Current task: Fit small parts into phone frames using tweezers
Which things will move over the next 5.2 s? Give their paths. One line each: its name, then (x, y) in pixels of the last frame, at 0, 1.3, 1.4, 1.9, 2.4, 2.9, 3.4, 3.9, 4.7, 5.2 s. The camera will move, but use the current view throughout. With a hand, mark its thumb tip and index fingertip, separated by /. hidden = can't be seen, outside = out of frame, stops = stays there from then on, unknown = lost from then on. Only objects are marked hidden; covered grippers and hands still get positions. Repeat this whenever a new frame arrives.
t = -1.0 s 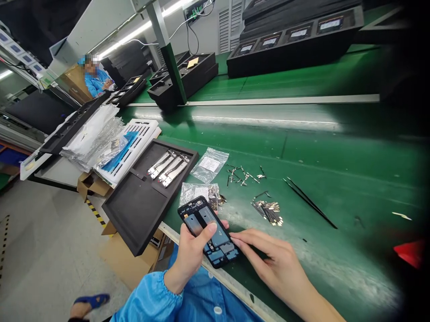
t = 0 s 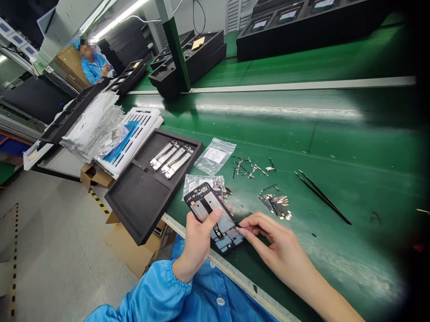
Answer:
black phone frame with silver plate: (214, 218) (213, 212) (214, 212) (226, 227) (238, 243) (242, 245) (226, 222) (213, 223) stops
black tweezers: (322, 197) (322, 197) (322, 197) (322, 197) (322, 197) (322, 197) (318, 193) (276, 247) (271, 252) (267, 250)
left hand: (223, 207)/(220, 202) (219, 207)/(224, 201) (217, 205)/(222, 199) (233, 227)/(228, 208) (247, 241)/(239, 224) (250, 243)/(244, 231) (228, 218)/(221, 198) (212, 218)/(213, 202) (214, 227)/(211, 203) (212, 227)/(212, 207)
right hand: (243, 229)/(242, 231) (247, 226)/(251, 217) (246, 226)/(249, 224) (250, 222)/(252, 221) (260, 220)/(259, 227) (266, 221)/(265, 229) (315, 192)/(328, 191) (273, 258)/(268, 246) (264, 251)/(264, 249) (258, 248)/(260, 245)

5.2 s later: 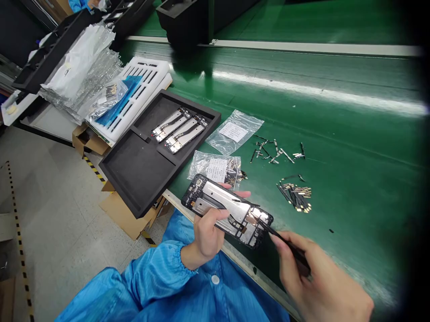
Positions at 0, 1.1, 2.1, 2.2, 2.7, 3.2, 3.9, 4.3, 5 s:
black tweezers: (284, 241) (286, 242) (278, 236) (278, 235) (278, 232) (276, 233) (279, 235) (294, 244) (288, 238)
right hand: (278, 240)/(279, 236) (282, 243)/(283, 238) (276, 236)/(277, 231) (275, 234)/(276, 231) (274, 233)/(276, 229) (269, 228)/(273, 228) (273, 230)/(276, 228) (282, 235)/(288, 234) (281, 233)/(285, 232)

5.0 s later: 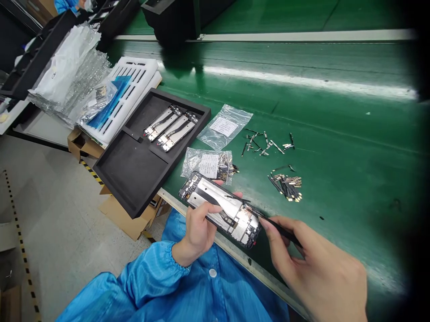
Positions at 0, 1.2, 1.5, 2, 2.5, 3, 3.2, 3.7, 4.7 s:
black phone frame with silver plate: (220, 209) (220, 207) (218, 205) (211, 210) (217, 213) (228, 216) (241, 225) (253, 229) (253, 229)
black tweezers: (277, 227) (267, 221) (335, 206) (300, 144) (296, 140) (347, 161) (353, 191) (360, 208) (360, 208)
left hand: (221, 207)/(223, 186) (228, 214)/(229, 190) (221, 207)/(224, 187) (206, 209)/(211, 185) (209, 209)/(220, 186) (232, 215)/(237, 205) (248, 231)/(246, 223) (256, 279)/(254, 281) (247, 263)/(243, 254)
right hand: (270, 223)/(275, 222) (250, 221)/(248, 214) (291, 192)/(296, 190) (276, 145)/(286, 138) (273, 141)/(278, 146) (339, 164)/(339, 166) (347, 193)/(355, 187) (305, 165)/(298, 167) (294, 165)/(288, 165)

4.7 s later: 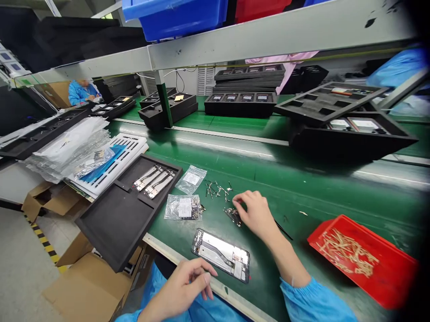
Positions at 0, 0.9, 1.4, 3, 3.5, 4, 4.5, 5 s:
red plastic bin of paper scraps: (359, 259) (359, 259) (359, 259) hidden hidden hidden (379, 274) (379, 274)
small black flex strip: hidden (243, 204) (236, 212) hidden hidden (240, 230) (249, 248) (254, 251)
left hand: (215, 271)/(217, 277) (246, 206)/(243, 215) (238, 215)/(238, 220) unknown
right hand: (234, 201)/(232, 202) (248, 202)/(245, 207) (243, 211)/(243, 215) unknown

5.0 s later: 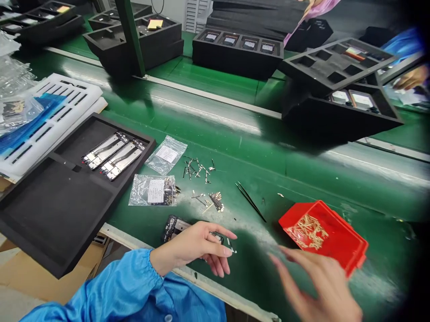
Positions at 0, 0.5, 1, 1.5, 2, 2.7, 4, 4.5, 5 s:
black phone frame with silver plate: (188, 237) (188, 237) (187, 233) (185, 235) (196, 248) (193, 249) hidden (255, 148) (255, 148)
black phone frame with silver plate: (105, 149) (105, 149) (105, 149) (105, 149) (105, 149) (105, 149) (105, 149) (106, 150) (122, 187)
black tweezers: (251, 201) (251, 201) (251, 201) (251, 201) (251, 201) (251, 201) (251, 201) (236, 202) (222, 202)
small black flex strip: (230, 244) (210, 234) (207, 232) hidden hidden hidden hidden hidden hidden
left hand: (237, 255)/(237, 242) (203, 261)/(203, 232) (193, 257)/(195, 223) (191, 255)/(196, 231) (196, 264)/(195, 236) (200, 276)/(201, 226) (130, 206)/(135, 195) (116, 149)/(105, 141) (109, 170)/(114, 165)

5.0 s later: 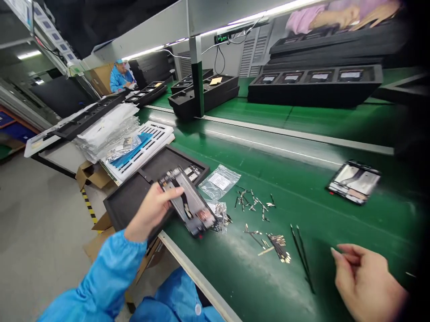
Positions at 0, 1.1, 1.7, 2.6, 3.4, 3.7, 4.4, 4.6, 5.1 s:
black phone frame with silver plate: (187, 202) (223, 291) (223, 298) (228, 297) (229, 290) (229, 282) (231, 278) (233, 281) (235, 281)
left hand: (185, 188)/(183, 184) (224, 282)/(254, 313) (236, 290)/(257, 317) (226, 277)/(245, 278) (232, 273)/(254, 282) (226, 263)/(256, 294) (217, 257)/(255, 282) (222, 265)/(260, 280) (229, 274)/(266, 276)

